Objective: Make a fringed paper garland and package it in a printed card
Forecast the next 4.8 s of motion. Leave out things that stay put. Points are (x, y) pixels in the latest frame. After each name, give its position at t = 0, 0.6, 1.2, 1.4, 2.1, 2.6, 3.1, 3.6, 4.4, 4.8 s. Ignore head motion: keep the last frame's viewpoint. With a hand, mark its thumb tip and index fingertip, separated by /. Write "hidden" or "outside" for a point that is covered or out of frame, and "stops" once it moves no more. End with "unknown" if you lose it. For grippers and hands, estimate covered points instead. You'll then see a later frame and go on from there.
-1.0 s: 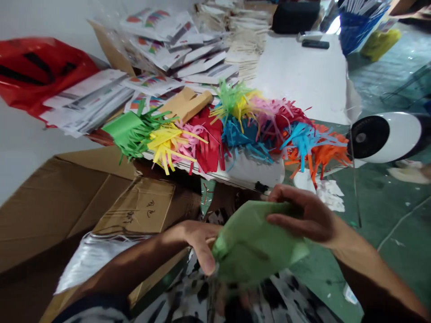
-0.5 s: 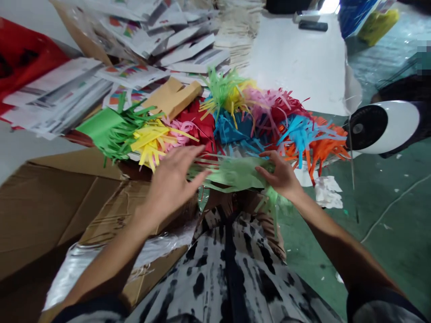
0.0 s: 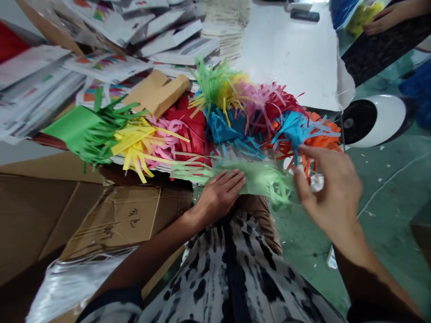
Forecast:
light green fringed tissue paper: (244, 177) (244, 176) (242, 179) (244, 179) (246, 179) (252, 177) (253, 178) (240, 177) (244, 179) (244, 179)
left hand: (237, 192)/(248, 181) (234, 191)/(249, 183) (235, 186)/(236, 185) (235, 180)/(233, 182) (235, 173)/(227, 179) (239, 181)/(249, 181) (236, 191)/(250, 188) (195, 173)/(194, 174) (233, 186)/(236, 184) (229, 175)/(225, 176)
right hand: (282, 175)/(284, 153) (273, 188)/(259, 179) (261, 188)/(256, 184) (262, 182)/(262, 186) (262, 176)/(267, 181) (264, 179)/(262, 171) (273, 196)/(264, 186) (257, 191)/(254, 182) (259, 187)/(256, 187) (261, 178)/(266, 184)

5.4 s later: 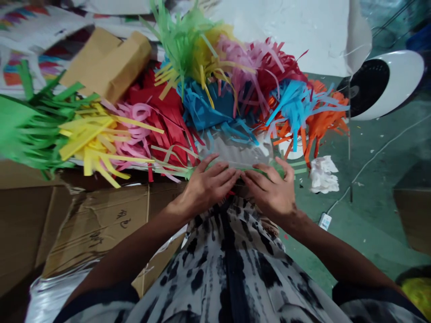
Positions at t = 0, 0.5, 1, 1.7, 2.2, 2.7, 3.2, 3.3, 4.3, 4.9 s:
light green fringed tissue paper: (240, 168) (245, 174) (242, 170) (238, 171) (243, 168) (247, 171) (241, 169) (242, 169) (239, 168) (232, 182)
left hand: (226, 180)/(240, 179) (224, 183)/(235, 179) (236, 178)/(239, 174) (224, 168)/(216, 168) (231, 177)/(243, 174) (228, 175)/(236, 173) (234, 172)/(236, 171) (234, 171)/(234, 171) (226, 177)/(237, 171) (219, 190)/(226, 187)
right hand: (253, 177)/(243, 176) (264, 182)/(254, 180) (250, 175)/(248, 176) (257, 171)/(260, 174) (256, 175)/(246, 175) (264, 180)/(255, 179) (252, 169)/(249, 172) (253, 169)/(252, 172) (254, 172)/(246, 170) (240, 186)/(238, 182)

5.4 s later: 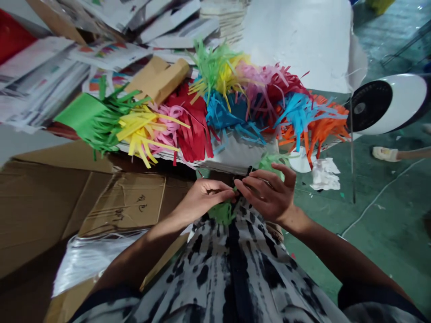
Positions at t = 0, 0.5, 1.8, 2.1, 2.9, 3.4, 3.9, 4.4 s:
light green fringed tissue paper: (232, 199) (235, 195) (221, 169) (215, 166) (199, 192) (205, 184) (204, 192) (210, 192)
left hand: (236, 192)/(235, 197) (241, 185)/(234, 187) (231, 155)/(227, 160) (222, 153)/(219, 157) (206, 174)/(205, 173) (214, 177)/(212, 171) (220, 185)/(222, 183) (225, 189)/(220, 181)
right hand: (243, 183)/(238, 189) (236, 176)/(232, 175) unknown

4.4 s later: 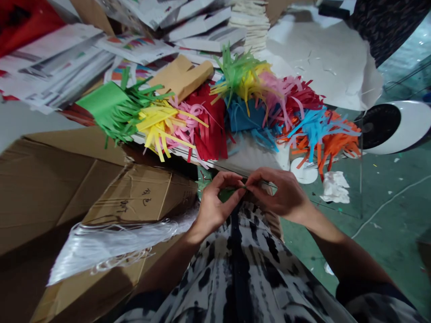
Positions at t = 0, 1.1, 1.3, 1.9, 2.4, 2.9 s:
light green fringed tissue paper: (229, 191) (237, 198) (223, 97) (221, 71) hidden hidden
left hand: (245, 190)/(239, 181) (247, 198)/(243, 205) (225, 200)/(227, 201) (205, 210)/(209, 212) (130, 266)/(144, 262) (113, 279)/(133, 268)
right hand: (249, 187)/(247, 187) (250, 186)/(244, 190) (265, 82)/(252, 74) (227, 107)/(219, 100) (126, 233)/(129, 236) (83, 239)/(98, 234)

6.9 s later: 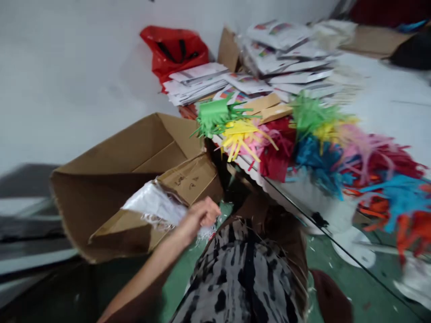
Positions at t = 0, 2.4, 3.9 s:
orange paper tassel: (412, 233) (412, 233) outside
white string: (217, 218) outside (414, 260)
left hand: (216, 203)/(216, 216) outside outside/(424, 247)
right hand: (314, 271)/(312, 275) outside (416, 270)/(394, 264)

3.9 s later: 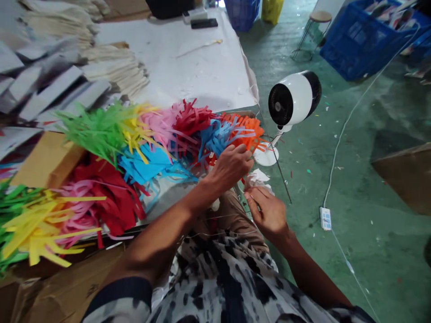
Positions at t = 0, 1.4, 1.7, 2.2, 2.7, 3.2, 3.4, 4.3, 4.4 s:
orange paper tassel: (244, 136) (162, 165) (225, 198) (227, 195) (228, 261) (227, 268) (225, 268) stops
white string: (245, 187) (259, 186) (254, 188) (272, 193) (245, 230) (242, 238) (242, 238) (236, 243) (232, 242)
left hand: (249, 161)/(247, 168) (117, 157)/(108, 141) (244, 186)/(251, 187) (235, 187)/(239, 188) (234, 238)/(238, 237) (234, 249)/(235, 243) (232, 248)/(233, 245) (228, 241)/(225, 242) (229, 242)/(225, 242)
right hand: (246, 196)/(243, 198) (263, 196)/(259, 195) (257, 196)/(254, 196) (270, 201)/(266, 201) (239, 231)/(237, 231) (236, 241)/(235, 242) (236, 242)/(235, 244) (239, 247)/(237, 248) (234, 252)/(232, 253)

